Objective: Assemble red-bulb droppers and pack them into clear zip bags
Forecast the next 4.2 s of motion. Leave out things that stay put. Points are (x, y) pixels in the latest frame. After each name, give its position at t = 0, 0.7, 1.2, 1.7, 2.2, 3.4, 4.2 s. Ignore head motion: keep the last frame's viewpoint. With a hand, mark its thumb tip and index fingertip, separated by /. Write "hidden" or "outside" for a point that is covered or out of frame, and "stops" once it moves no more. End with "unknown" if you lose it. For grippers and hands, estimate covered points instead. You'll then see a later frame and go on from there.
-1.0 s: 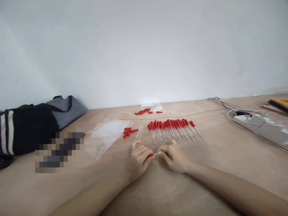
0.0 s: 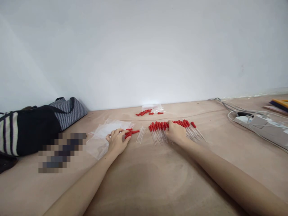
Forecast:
red rubber bulb: (126, 136) (126, 136) (135, 140) (150, 153) (148, 149) (149, 154) (149, 155)
clear glass dropper tube: (142, 135) (142, 136) (141, 136) (164, 144) (160, 148) (158, 153) (158, 154)
left hand: (129, 136)/(129, 133) (127, 136)/(125, 137) (135, 142)/(135, 141) (151, 154)/(153, 154) (149, 151)/(150, 151) (152, 154)/(153, 156) (153, 155)/(154, 157)
right hand: (169, 129)/(169, 126) (144, 134)/(144, 134) (146, 130)/(146, 131) (172, 145)/(163, 142) (165, 150)/(160, 150) (164, 152)/(159, 155) (162, 153)/(158, 157)

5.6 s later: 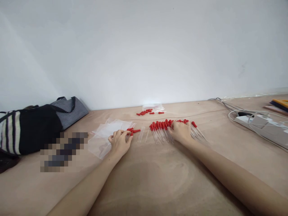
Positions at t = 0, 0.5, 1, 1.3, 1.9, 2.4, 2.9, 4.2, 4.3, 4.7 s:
red rubber bulb: (131, 134) (128, 133) (143, 140) (150, 153) (151, 148) (150, 151) (151, 153) (150, 150) (148, 148) (154, 129)
clear glass dropper tube: (142, 134) (142, 134) (154, 132) (167, 140) (161, 149) (160, 151) (159, 152) (159, 149) (158, 148) (161, 138)
left hand: (131, 136)/(130, 134) (131, 133)/(129, 135) (140, 142)/(140, 143) (149, 154)/(149, 152) (153, 151)/(153, 150) (154, 153)/(155, 152) (155, 153)/(155, 153) (153, 151)/(154, 151) (152, 150)/(152, 149) (143, 144)/(141, 131)
right hand: (170, 126)/(172, 130) (148, 132)/(147, 134) (157, 127)/(156, 127) (171, 141)/(171, 145) (165, 151)/(160, 152) (167, 153)/(160, 154) (166, 152)/(159, 155) (161, 149)/(158, 152) (161, 150)/(158, 150) (166, 141)/(165, 143)

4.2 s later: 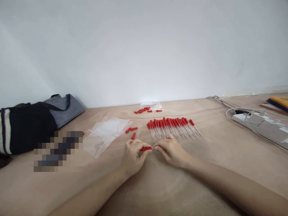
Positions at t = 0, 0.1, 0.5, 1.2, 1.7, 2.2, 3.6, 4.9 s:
red rubber bulb: (146, 149) (144, 147) (150, 128) (163, 125) hidden hidden hidden hidden
clear glass dropper tube: (155, 148) (154, 147) (158, 136) hidden hidden hidden hidden hidden
red rubber bulb: (133, 136) (133, 136) (133, 136) (132, 135) (125, 134) (128, 135) (147, 152) (153, 143)
clear glass dropper tube: (139, 132) (139, 132) (139, 132) (139, 132) (137, 136) (139, 128) (156, 151) (162, 143)
left hand: (149, 150)/(150, 150) (148, 148)/(149, 148) (140, 143)/(137, 130) (134, 136)/(134, 134) (126, 134)/(128, 131) (131, 136)/(132, 134) (151, 152)/(151, 154) (148, 149)/(146, 143)
right hand: (157, 148)/(154, 151) (157, 148)/(155, 149) (163, 140)/(162, 141) (162, 127)/(163, 123) (140, 131)/(141, 132) (141, 130)/(143, 131) (167, 151)/(159, 152) (165, 141)/(164, 146)

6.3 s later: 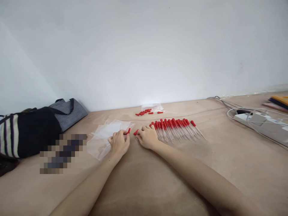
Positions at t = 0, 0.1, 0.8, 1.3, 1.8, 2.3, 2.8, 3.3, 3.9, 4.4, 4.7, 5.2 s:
red rubber bulb: (128, 131) (130, 133) (135, 138) (148, 147) (148, 146) (148, 148) (151, 152) (153, 154) (149, 141) (158, 126) hidden hidden
clear glass dropper tube: (138, 137) (139, 136) (148, 126) (160, 145) (158, 145) (158, 149) (159, 152) (160, 153) (158, 145) hidden hidden hidden
red rubber bulb: (136, 133) (136, 133) (136, 133) (136, 133) (136, 133) (136, 133) (136, 133) (136, 133) (136, 133) (136, 133) (136, 132) (128, 135)
left hand: (127, 135)/(127, 134) (129, 136)/(129, 136) (136, 139)/(137, 139) (150, 148)/(150, 148) (150, 147)/(151, 147) (151, 149)/(153, 150) (154, 152)/(154, 155) (156, 152)/(156, 155) (148, 144)/(146, 136) (135, 136)/(137, 131) (135, 136)/(139, 133) (126, 136)/(127, 130)
right hand: (137, 135)/(138, 135) (139, 134)/(141, 134) (154, 133)/(152, 133) (166, 146)/(161, 146) (162, 149)/(158, 149) (165, 150)/(158, 150) (164, 151)/(160, 154) (160, 152)/(161, 158) (163, 146)/(164, 150) (160, 129)/(162, 134) (153, 129)/(154, 131) (137, 133)/(138, 133)

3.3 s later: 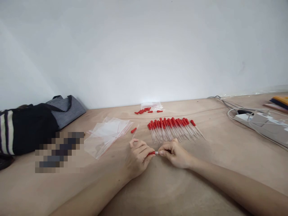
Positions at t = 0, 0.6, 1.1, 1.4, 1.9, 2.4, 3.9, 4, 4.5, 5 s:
red rubber bulb: (151, 154) (147, 141) (157, 125) hidden hidden hidden hidden hidden hidden hidden
clear glass dropper tube: (158, 153) (157, 144) hidden hidden hidden hidden hidden hidden hidden hidden
red rubber bulb: (134, 130) (134, 130) (134, 130) (134, 131) (126, 134) (128, 132) (146, 152) (147, 152) (147, 154) (148, 145)
clear glass dropper tube: (135, 132) hidden hidden hidden (133, 134) (147, 130) (157, 150) (157, 150) (156, 152) (158, 145)
left hand: (154, 152)/(154, 155) (146, 144)/(144, 135) (133, 135)/(135, 130) (133, 135)/(137, 132) (124, 135)/(126, 129) (129, 134)/(132, 132) (150, 152)/(152, 151) (150, 152)/(152, 151) (152, 153)/(152, 154) (148, 148)/(147, 140)
right hand: (159, 152)/(159, 158) (162, 146)/(162, 150) (158, 128)/(161, 133) (151, 128)/(153, 130) (136, 132)/(137, 132) (152, 135)/(151, 136) (163, 151)/(158, 152) (162, 150)/(158, 153) (159, 150)/(158, 156) (160, 146)/(157, 150)

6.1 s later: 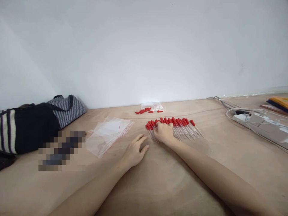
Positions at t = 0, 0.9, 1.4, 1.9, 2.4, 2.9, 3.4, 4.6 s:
bunch of red-bulb droppers: (173, 128) (169, 128) (166, 125) stops
clear zip bag: (108, 134) (108, 134) (108, 134) (108, 134) (106, 132) (106, 129) (146, 147) (147, 149)
clear zip bag: hidden hidden hidden (98, 143) (98, 143) (93, 145) (94, 159) (94, 159)
left hand: (148, 146)/(149, 137) (170, 142)/(167, 129) unknown
right hand: (156, 129)/(157, 128) (172, 141)/(173, 122) (166, 134)/(167, 119) (166, 136)/(167, 122) (174, 133)/(173, 129) (172, 135)/(170, 132) (169, 145)/(164, 143) (170, 178)/(153, 159)

